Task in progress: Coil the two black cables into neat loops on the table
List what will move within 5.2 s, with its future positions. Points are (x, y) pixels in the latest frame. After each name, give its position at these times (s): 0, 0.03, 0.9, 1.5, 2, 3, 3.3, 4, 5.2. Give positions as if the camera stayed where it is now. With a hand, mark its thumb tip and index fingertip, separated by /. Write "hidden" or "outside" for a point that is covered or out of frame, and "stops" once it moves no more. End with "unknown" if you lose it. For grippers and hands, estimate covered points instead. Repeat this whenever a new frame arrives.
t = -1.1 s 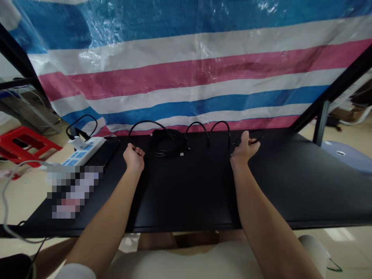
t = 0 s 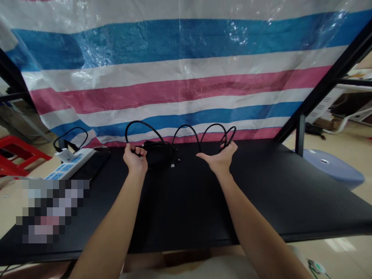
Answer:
black cable: (181, 136) (182, 135) (192, 142) (197, 143) (185, 150) (153, 153) (153, 154) (202, 150) (212, 145)
bundle of coiled black cable: (159, 154) (159, 154) (159, 154) (159, 154) (159, 154) (159, 154) (151, 159) (202, 154) (210, 153)
left hand: (129, 142)/(131, 150) (130, 142)/(131, 150) (146, 147)/(150, 155) (179, 156)/(177, 163) (171, 152)/(164, 145) (141, 159)/(138, 155) (142, 158)/(141, 155) (152, 159)/(153, 159) (154, 159)/(156, 158)
right hand: (197, 151)/(221, 146) (199, 149)/(221, 147) (199, 147)/(211, 151) (210, 140)/(215, 156) (198, 145)/(196, 160) (165, 148)/(166, 143) (151, 170)/(158, 166) (199, 163)/(207, 164) (227, 147)/(227, 145)

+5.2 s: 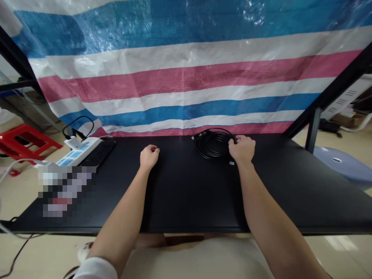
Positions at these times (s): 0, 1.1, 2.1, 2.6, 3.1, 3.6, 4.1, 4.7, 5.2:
black cable: (215, 138) (198, 134) (180, 135) (184, 137) (183, 138) (183, 136) (182, 137) (184, 137) (185, 136)
left hand: (156, 150)/(159, 149) (165, 142)/(165, 145) (127, 138)/(130, 145) (135, 137)/(139, 144) (139, 139)/(144, 147) (138, 143)/(140, 143) (131, 136)/(135, 145) (144, 136)/(144, 148) (145, 138)/(148, 147)
right hand: (231, 140)/(231, 138) (250, 135)/(242, 134) (251, 137)/(240, 139) (246, 140)/(242, 145) (244, 141)/(239, 145) (247, 143)/(244, 142) (248, 139)/(242, 147) (242, 139)/(238, 146) (242, 139)/(236, 143)

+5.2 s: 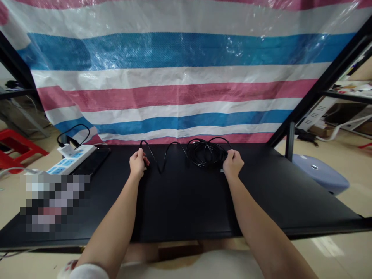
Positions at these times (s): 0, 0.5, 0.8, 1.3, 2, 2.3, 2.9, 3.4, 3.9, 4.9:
black cable: (180, 145) (179, 146) (177, 147) (180, 146) (183, 139) (181, 138) (189, 143) (185, 147) (175, 151) (167, 159)
left hand: (142, 146)/(144, 156) (143, 148)/(143, 157) (132, 147)/(134, 158) (139, 147)/(139, 158) (137, 144)/(137, 155) (145, 145)/(145, 157) (158, 144)/(157, 155) (162, 147)/(159, 159) (161, 152)/(161, 142) (158, 147)/(154, 156)
right hand: (231, 149)/(226, 152) (234, 151)/(228, 153) (236, 151)/(230, 155) (229, 147)/(229, 155) (222, 136)/(218, 149) (193, 148)/(204, 151) (208, 143)/(206, 155) (190, 149)/(200, 157) (184, 149)/(186, 159) (175, 159)/(178, 152)

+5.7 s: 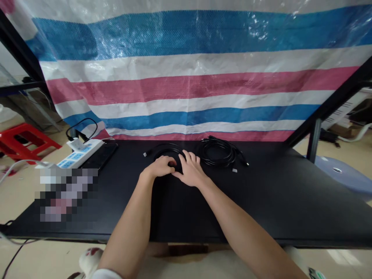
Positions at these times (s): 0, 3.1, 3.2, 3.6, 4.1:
black cable: (167, 154) (159, 148) stops
black cable: (219, 150) (190, 145) (190, 144) (198, 139) (195, 142)
left hand: (172, 171)/(177, 167) (149, 138)/(157, 152) (151, 138)/(156, 152) (143, 137)/(149, 144) (128, 149)/(127, 151)
right hand: (172, 172)/(176, 157) (234, 152)/(233, 150) (235, 152)/(234, 150) (255, 143)/(258, 145) (289, 144)/(277, 152)

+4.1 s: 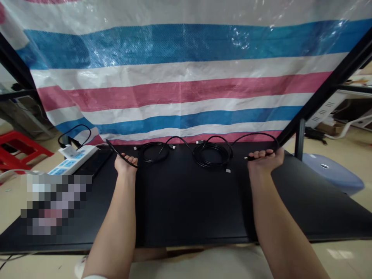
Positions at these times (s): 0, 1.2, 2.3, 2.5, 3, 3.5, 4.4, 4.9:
black cable: (189, 145) (185, 152) (186, 158) (181, 164) (171, 161) (144, 145) (149, 151) (159, 150)
black cable: hidden hidden hidden hidden hidden (205, 155) (205, 155) (213, 153)
left hand: (123, 154)/(121, 156) (161, 150)/(164, 158) (176, 159)/(167, 148) (177, 164)/(174, 157) (169, 153)/(161, 163) (142, 145)/(136, 143) (161, 161)/(164, 159) (163, 160)/(166, 157)
right hand: (275, 144)/(266, 151) (201, 155)/(208, 151) (192, 157)/(199, 163) (186, 165)/(196, 172) (184, 162)/(190, 167) (168, 147)/(169, 146) (203, 145)/(200, 144) (225, 154)/(227, 154)

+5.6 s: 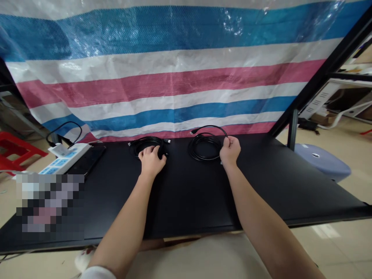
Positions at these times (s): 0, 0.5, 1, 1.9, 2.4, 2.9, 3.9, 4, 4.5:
black cable: (208, 140) (199, 139) (186, 138) (179, 139) (181, 140) (180, 141) (183, 147) (182, 147) (193, 143)
left hand: (162, 155)/(160, 147) (180, 154)/(179, 147) (138, 134)/(144, 149) (108, 148)/(114, 150) (109, 142)/(114, 149) (128, 142)/(130, 141) (152, 142)/(151, 150) (153, 143)/(152, 151) (168, 149)/(166, 159)
right hand: (226, 138)/(224, 138) (213, 142)/(210, 142) (228, 144)/(226, 142) (258, 132)/(246, 142) (264, 132)/(250, 139) (204, 148)/(219, 140) (195, 145)/(204, 149) (192, 147)/(202, 151) (195, 146)/(207, 151)

